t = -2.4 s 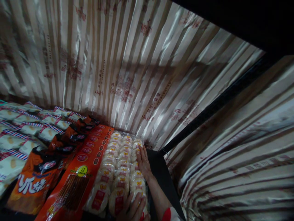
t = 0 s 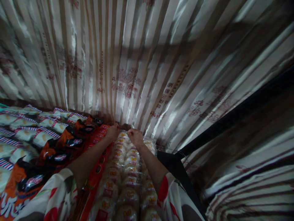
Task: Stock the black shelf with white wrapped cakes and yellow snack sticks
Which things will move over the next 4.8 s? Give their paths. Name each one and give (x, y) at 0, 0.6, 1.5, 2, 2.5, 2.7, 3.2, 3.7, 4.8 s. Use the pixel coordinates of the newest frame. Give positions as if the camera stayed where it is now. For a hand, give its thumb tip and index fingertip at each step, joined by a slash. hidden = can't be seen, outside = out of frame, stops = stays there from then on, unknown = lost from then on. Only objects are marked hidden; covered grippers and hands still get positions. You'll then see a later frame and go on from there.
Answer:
left hand: (119, 129)/(119, 128) (116, 135)/(118, 135) (117, 134)/(119, 134) (116, 135)/(116, 138) (116, 142)/(117, 144) (116, 141)/(117, 143) (117, 139)/(118, 140) (113, 144)/(112, 145) (112, 145)/(113, 144)
right hand: (129, 132)/(127, 134) (129, 132)/(127, 134) (127, 134)/(126, 135) (129, 135)/(128, 137) (129, 135)/(127, 137) (129, 135)/(127, 133) (128, 141)/(127, 142) (129, 140)/(127, 141) (125, 146)/(124, 147)

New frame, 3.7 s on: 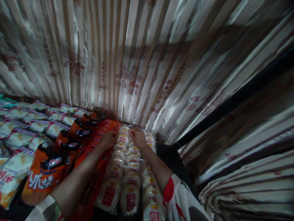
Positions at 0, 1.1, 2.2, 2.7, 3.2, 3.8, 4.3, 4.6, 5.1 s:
left hand: (117, 136)/(116, 137) (116, 136)/(117, 136) (115, 144)/(115, 144) (115, 142)/(116, 143) (114, 147)/(114, 148) (112, 152)/(113, 152) (113, 150)/(115, 151) (114, 149)/(116, 150) (110, 146)/(110, 148)
right hand: (131, 133)/(130, 134) (128, 138)/(127, 139) (128, 141)/(126, 142) (127, 143)/(125, 145) (128, 142)/(127, 143) (128, 141)/(126, 143) (128, 143)/(126, 142) (125, 149)/(124, 149) (125, 150)/(124, 152)

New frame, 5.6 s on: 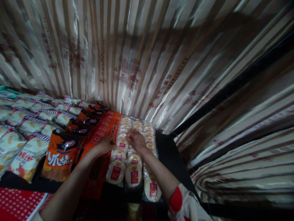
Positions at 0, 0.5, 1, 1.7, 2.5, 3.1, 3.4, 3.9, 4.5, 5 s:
white wrapped round cake: (116, 173) (116, 173) (116, 173) (116, 173) (116, 173) (116, 173) (116, 173) (116, 173) (117, 167) (117, 167)
left hand: (117, 146)/(115, 147) (118, 143)/(117, 146) (119, 141)/(119, 145) (112, 147)/(114, 147) (115, 150)/(115, 148) (115, 150)/(116, 148) (115, 150)/(116, 149) (116, 157)/(115, 157) (114, 153)/(116, 154) (114, 153)/(116, 152)
right hand: (128, 137)/(128, 139) (128, 137)/(127, 139) (125, 144)/(125, 143) (125, 144)/(125, 145) (125, 144)/(125, 145) (124, 148)/(123, 148) (122, 157)/(122, 156) (122, 154)/(123, 157) (122, 155)/(123, 156) (122, 153)/(124, 154)

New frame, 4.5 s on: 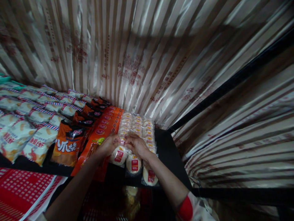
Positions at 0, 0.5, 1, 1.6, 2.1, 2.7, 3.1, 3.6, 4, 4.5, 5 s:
left hand: (117, 144)/(119, 144) (117, 143)/(119, 143) (117, 142)/(119, 142) (132, 127)/(133, 129) (137, 114)/(138, 114) (136, 114)/(137, 114) (138, 117)/(138, 119) (137, 116)/(138, 118) (138, 115)/(137, 117) (138, 116)/(137, 117) (137, 120)/(136, 121)
right hand: (124, 145)/(125, 146) (124, 144)/(125, 144) (127, 144)/(126, 145) (143, 126)/(139, 125) (144, 115)/(142, 116) (144, 115)/(142, 115) (142, 120)/(141, 121) (142, 119)/(141, 120) (142, 118)/(141, 119) (142, 123)/(139, 122) (142, 121)/(141, 123)

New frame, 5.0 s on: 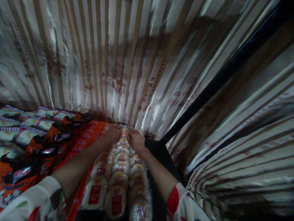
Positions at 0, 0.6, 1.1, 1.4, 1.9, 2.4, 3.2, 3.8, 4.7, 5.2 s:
left hand: (121, 134)/(121, 135) (121, 132)/(121, 134) (121, 132)/(121, 133) (121, 134)/(121, 137) (119, 137)/(119, 138) (119, 137)/(119, 138) (119, 140)/(119, 141) (117, 143)/(118, 143) (119, 149)/(118, 150) unknown
right hand: (128, 135)/(128, 136) (127, 140)/(125, 140) (127, 143)/(125, 143) (127, 141)/(126, 141) (128, 139)/(126, 138) (127, 150)/(125, 151) (128, 144)/(127, 145) (125, 157)/(123, 158) (127, 152)/(124, 153) (129, 156)/(126, 155)

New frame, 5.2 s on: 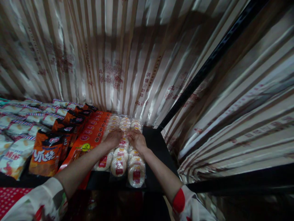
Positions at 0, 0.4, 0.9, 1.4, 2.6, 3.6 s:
right hand: (129, 137)/(127, 137) (126, 144)/(124, 145) (126, 144)/(124, 146) (125, 140)/(124, 142) (124, 151)/(124, 154) (132, 138)/(129, 137)

